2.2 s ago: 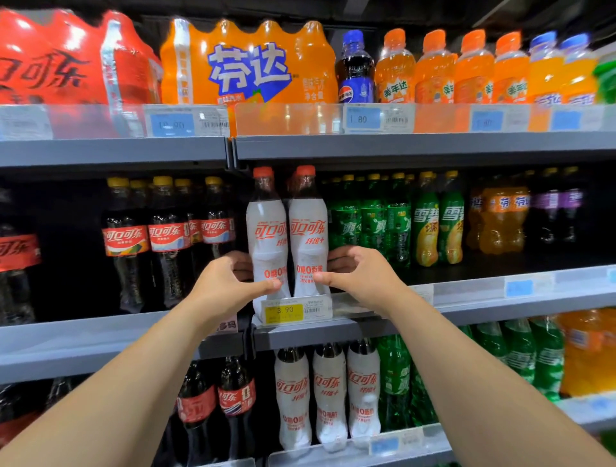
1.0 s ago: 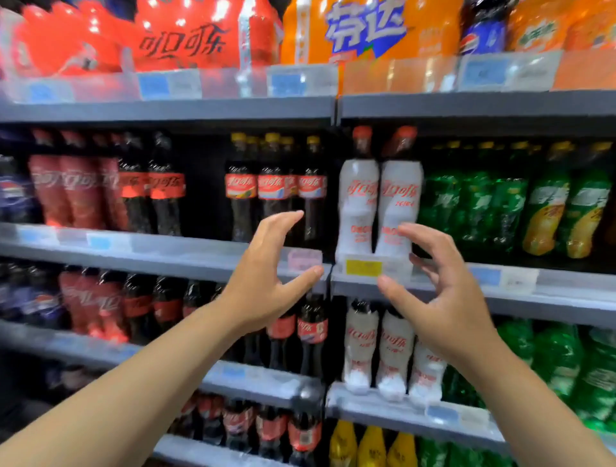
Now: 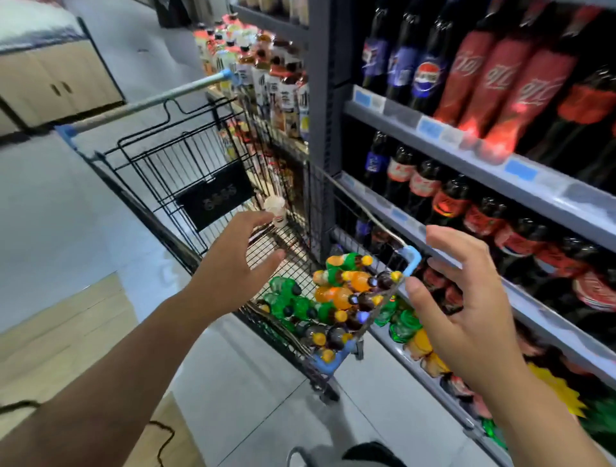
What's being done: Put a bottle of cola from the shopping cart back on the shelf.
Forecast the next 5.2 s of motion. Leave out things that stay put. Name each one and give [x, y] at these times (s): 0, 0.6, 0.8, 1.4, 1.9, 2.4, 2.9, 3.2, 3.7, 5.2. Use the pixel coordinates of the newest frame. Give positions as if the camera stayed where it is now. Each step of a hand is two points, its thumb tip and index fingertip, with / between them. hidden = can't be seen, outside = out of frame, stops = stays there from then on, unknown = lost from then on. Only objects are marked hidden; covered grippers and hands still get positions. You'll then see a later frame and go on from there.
red-label cola bottle with yellow cap: hidden [259, 300] [259, 300] [258, 300] [261, 308] [269, 262] [316, 203] [346, 166] [474, 91] hidden
left hand: [282, 251]/[274, 218] [270, 232]/[266, 213] [274, 240]/[277, 221] [251, 301]/[270, 301] [258, 314]/[269, 312] [273, 262]/[283, 259] [324, 177]/[340, 177] [350, 174]/[368, 149] [483, 85]/[516, 51] outside
right hand: [409, 276]/[420, 234] [320, 229]/[326, 212] [313, 230]/[321, 219] [308, 261]/[319, 252] [292, 294]/[298, 288] [277, 283]/[296, 269] [296, 227]/[322, 214] [320, 182]/[354, 177] [417, 164]/[484, 130] unknown

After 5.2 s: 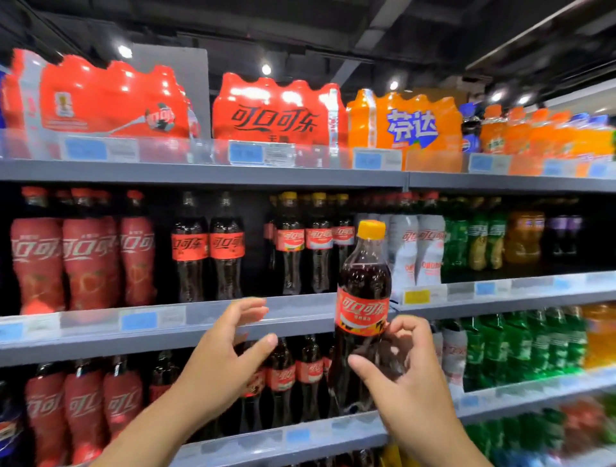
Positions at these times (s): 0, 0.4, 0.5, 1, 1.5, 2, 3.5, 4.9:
red-label cola bottle with yellow cap: [362, 313] [365, 238] [352, 233] [345, 244] stops
left hand: [276, 333]/[273, 301] [303, 265]/[300, 246] [293, 263]/[288, 245] [301, 267]/[273, 260] [290, 275]/[265, 250] [288, 277]/[284, 262] [300, 280]/[298, 260] [354, 367]/[340, 318]
right hand: [351, 356]/[383, 328] [361, 265]/[387, 249] [353, 262]/[377, 248] [348, 269]/[363, 258] [348, 267]/[360, 260] [340, 274]/[353, 272] [331, 273]/[337, 258] [458, 351]/[441, 316]

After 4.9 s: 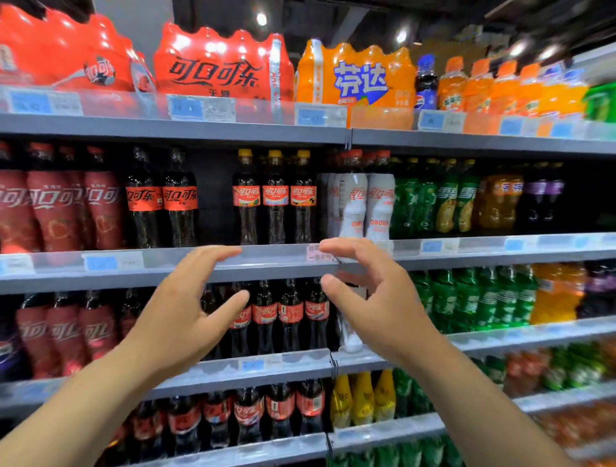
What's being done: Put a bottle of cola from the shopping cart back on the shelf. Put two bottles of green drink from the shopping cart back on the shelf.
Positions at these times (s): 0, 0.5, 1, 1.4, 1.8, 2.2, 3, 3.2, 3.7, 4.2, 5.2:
left hand: [247, 289]/[242, 251] [159, 456]/[179, 377] outside outside outside outside outside outside outside outside outside
right hand: [325, 276]/[318, 249] outside/[288, 382] outside outside outside outside outside outside outside outside outside

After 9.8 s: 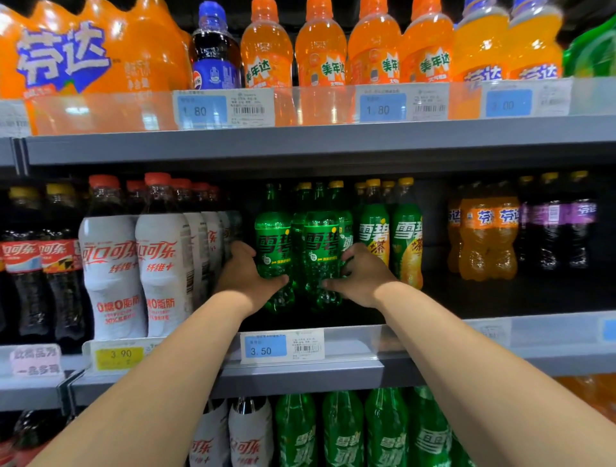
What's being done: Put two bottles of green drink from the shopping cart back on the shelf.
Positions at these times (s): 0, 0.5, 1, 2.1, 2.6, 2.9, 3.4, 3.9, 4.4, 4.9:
green Sprite bottle with black cap: [322, 250] [316, 251] [314, 246] [215, 259] hidden hidden hidden hidden hidden hidden
green Sprite bottle with black cap: [274, 248] [272, 250] [274, 247] [165, 267] hidden hidden hidden hidden hidden hidden
left hand: [285, 275]/[252, 254] [287, 275]/[255, 268] [283, 272]/[255, 273] [56, 415]/[76, 284] unknown
right hand: [320, 282]/[340, 258] [315, 280]/[334, 286] [321, 289]/[328, 285] [165, 379]/[179, 284] unknown

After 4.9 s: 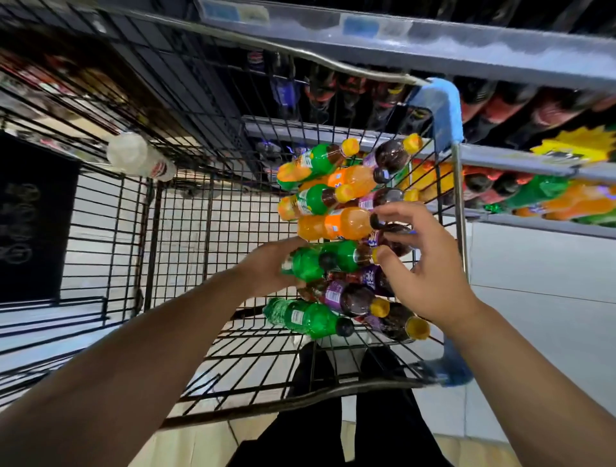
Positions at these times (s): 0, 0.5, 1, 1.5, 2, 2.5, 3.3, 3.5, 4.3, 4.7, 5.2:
green Sprite bottle with black cap: [308, 263] [307, 220] [364, 205] [353, 213] [420, 148] outside hidden hidden hidden hidden hidden
green Sprite bottle with black cap: [307, 318] [307, 318] [307, 318] [307, 310] [302, 264] [382, 149] hidden hidden hidden hidden hidden
left hand: [304, 282]/[309, 245] [298, 215]/[305, 195] [289, 304]/[306, 283] [294, 327]/[313, 293] [306, 253]/[311, 244] [358, 88]/[397, 111] unknown
right hand: [379, 245]/[375, 212] [314, 279]/[326, 221] [347, 264]/[367, 219] [345, 272]/[363, 224] [394, 235]/[429, 183] outside unknown

